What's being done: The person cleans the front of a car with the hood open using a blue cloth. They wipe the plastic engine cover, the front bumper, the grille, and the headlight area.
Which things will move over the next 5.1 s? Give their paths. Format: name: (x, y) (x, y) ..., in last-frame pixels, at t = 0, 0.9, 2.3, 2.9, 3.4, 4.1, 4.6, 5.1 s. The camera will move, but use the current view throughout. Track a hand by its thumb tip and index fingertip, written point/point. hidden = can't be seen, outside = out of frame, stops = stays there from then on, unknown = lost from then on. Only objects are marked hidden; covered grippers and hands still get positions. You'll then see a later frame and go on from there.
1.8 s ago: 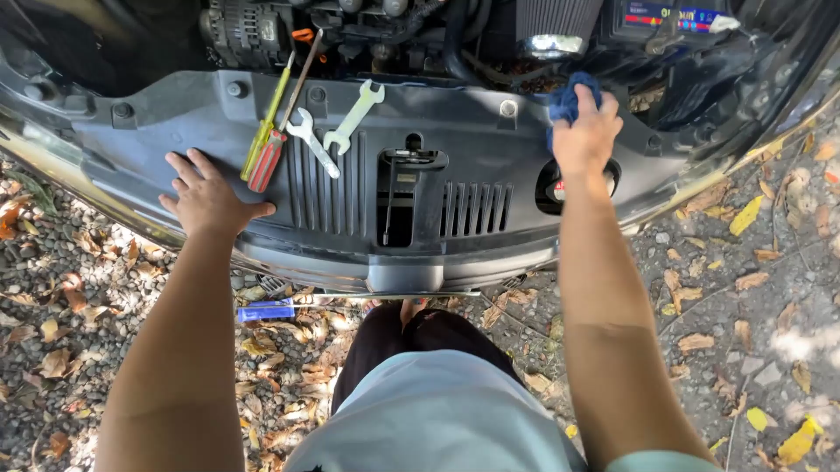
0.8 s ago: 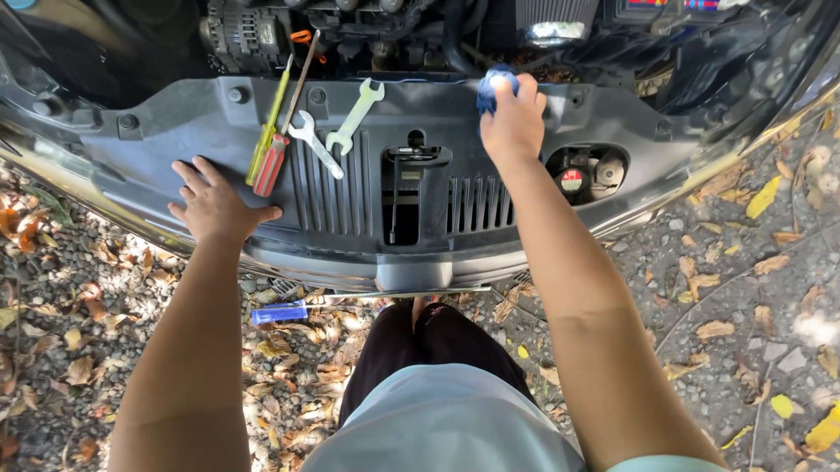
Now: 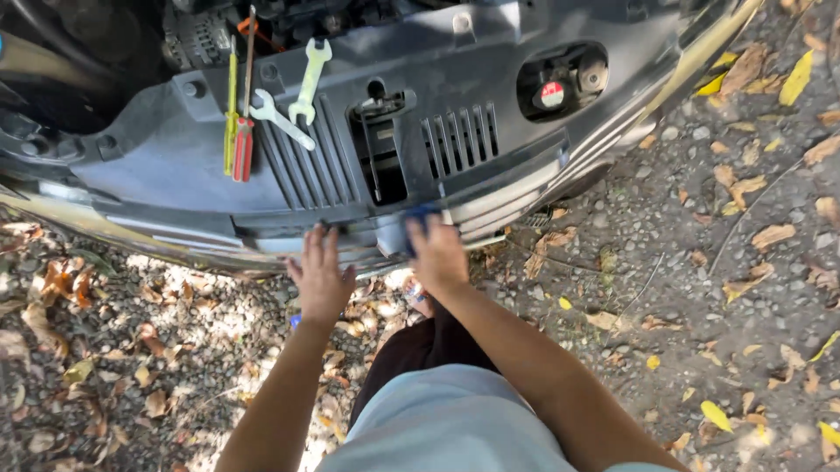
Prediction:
blue cloth: (420, 224) (565, 182) (527, 150) (523, 146) (729, 11) outside outside (656, 44)
left hand: (352, 270)/(335, 232) (372, 250)/(363, 220) (366, 248)/(360, 220) (376, 239)/(370, 214) (504, 169)/(472, 126) stops
right hand: (416, 259)/(412, 222) (537, 203)/(557, 168) (508, 187)/(530, 126) (536, 179)/(519, 151) (714, 52)/(725, 12) (547, 30)/outside (573, 16)/outside (656, 71)/(645, 31)

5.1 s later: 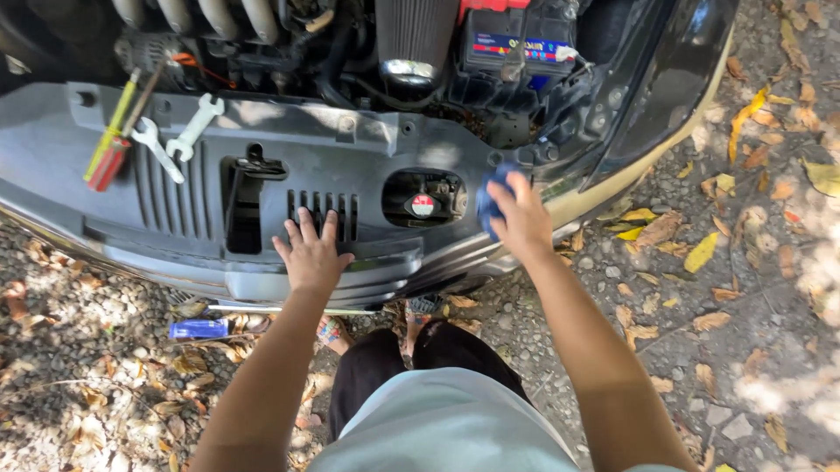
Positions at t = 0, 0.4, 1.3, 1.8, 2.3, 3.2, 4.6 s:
blue cloth: (496, 198) (526, 200) (456, 247) (508, 186) (431, 131) (357, 169) (445, 243)
right hand: (495, 219)/(488, 185) (512, 219)/(530, 184) (454, 263)/(448, 218) (509, 170)/(510, 155) (415, 153)/(423, 112) (356, 217)/(345, 195) (441, 269)/(437, 254)

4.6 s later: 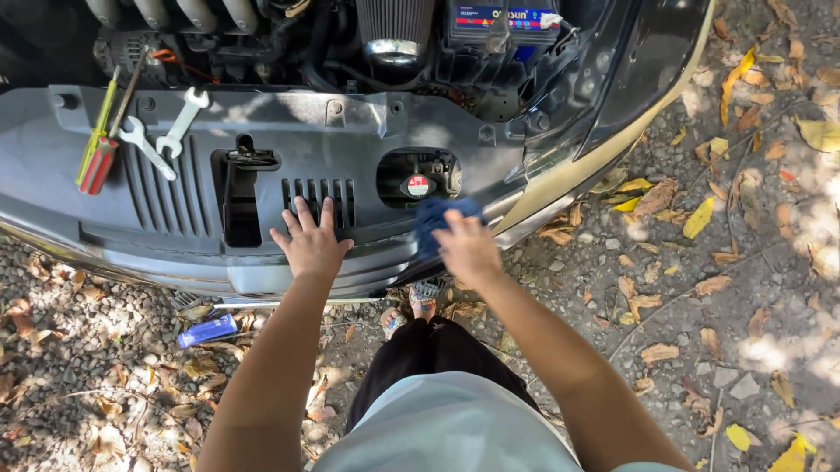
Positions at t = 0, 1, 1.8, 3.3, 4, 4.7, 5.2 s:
blue cloth: (445, 223) (496, 159) (582, 131) (584, 54) (553, 91) (562, 109) (570, 130)
left hand: (349, 245)/(326, 201) (349, 243)/(326, 201) (391, 221)/(368, 179) (509, 169)/(481, 133) stops
right hand: (443, 249)/(437, 234) (471, 177)/(492, 139) (591, 134)/(603, 112) (562, 103)/(557, 93) (543, 132)/(529, 106) (552, 144)/(549, 127) (572, 166)/(558, 159)

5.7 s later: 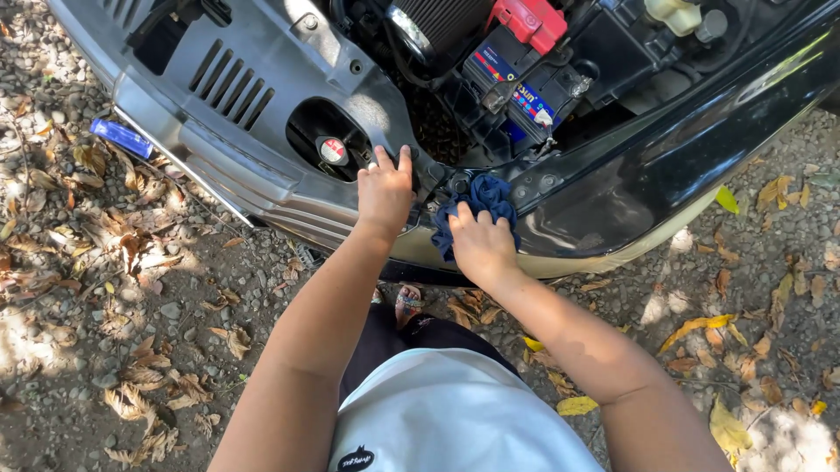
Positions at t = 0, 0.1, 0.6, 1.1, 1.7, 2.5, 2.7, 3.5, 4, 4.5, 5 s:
blue cloth: (478, 210) (471, 208) (503, 208) (506, 199) (455, 246) (532, 211) (524, 207) (558, 188) (636, 145) (739, 80) (666, 148)
left hand: (410, 200)/(405, 148) (410, 199)/(405, 149) (410, 200)/(404, 149) (410, 199)/(404, 149) (411, 200)/(404, 149) (409, 201)/(403, 151) (411, 199)/(403, 149) (411, 198)/(404, 150) (406, 197)/(411, 151) (510, 254)/(498, 225) (510, 256)/(490, 224)
right hand: (458, 245)/(455, 219) (445, 247)/(442, 219) (498, 211)/(509, 202) (498, 215)/(503, 193) (444, 264)/(445, 256) (530, 199)/(543, 197) (517, 199)/(534, 202) (530, 199)/(549, 183) (622, 144)/(640, 137) (716, 80)/(747, 66) (636, 169)/(654, 141)

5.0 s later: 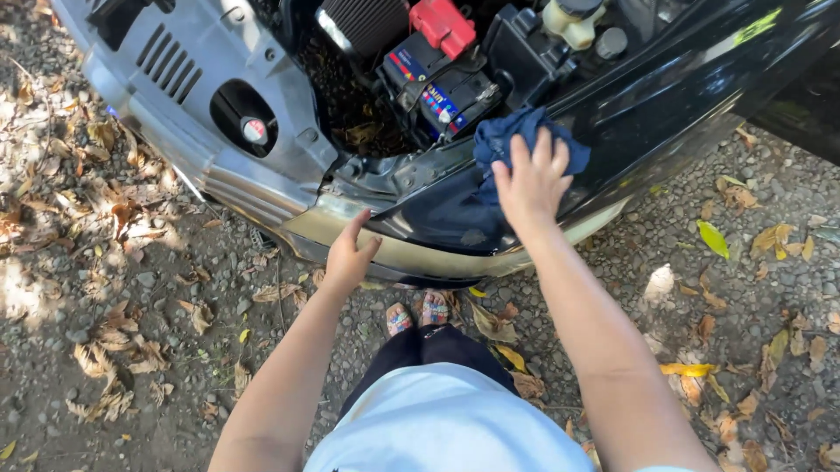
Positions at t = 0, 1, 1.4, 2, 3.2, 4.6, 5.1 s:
blue cloth: (525, 148) (433, 242) (562, 202) (610, 116) (748, 3) (651, 96) outside
left hand: (379, 240)/(369, 209) (396, 252)/(377, 221) (375, 235)/(375, 242) (535, 206)/(506, 142) (536, 208)/(505, 141) (535, 206)/(501, 140) (531, 201)/(501, 134)
right hand: (498, 166)/(515, 141) (426, 261)/(422, 258) (569, 207)/(576, 192) (604, 133)/(609, 102) outside (627, 146)/(638, 100) (760, 29)/outside

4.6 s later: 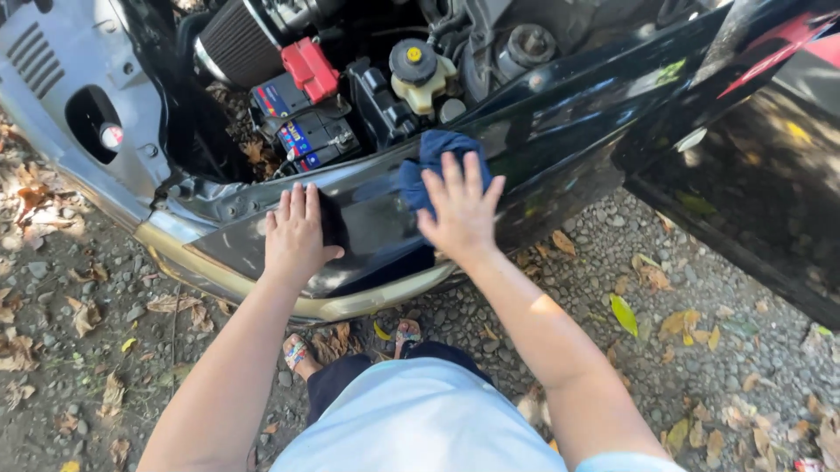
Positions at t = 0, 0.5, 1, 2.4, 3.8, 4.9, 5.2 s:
blue cloth: (442, 170) (566, 76) (569, 82) (729, 56) (562, 223) (443, 283) (365, 306)
left hand: (341, 257)/(310, 188) (340, 252)/(309, 183) (341, 253)/(309, 185) (340, 255)/(310, 185) (338, 256)/(305, 184) (311, 334)/(284, 289) outside
right hand: (426, 214)/(425, 172) (542, 128)/(530, 85) (556, 100)/(539, 73) (742, 66)/(750, 29) (537, 236)/(567, 218) (443, 318)/(437, 284) (351, 344)/(337, 320)

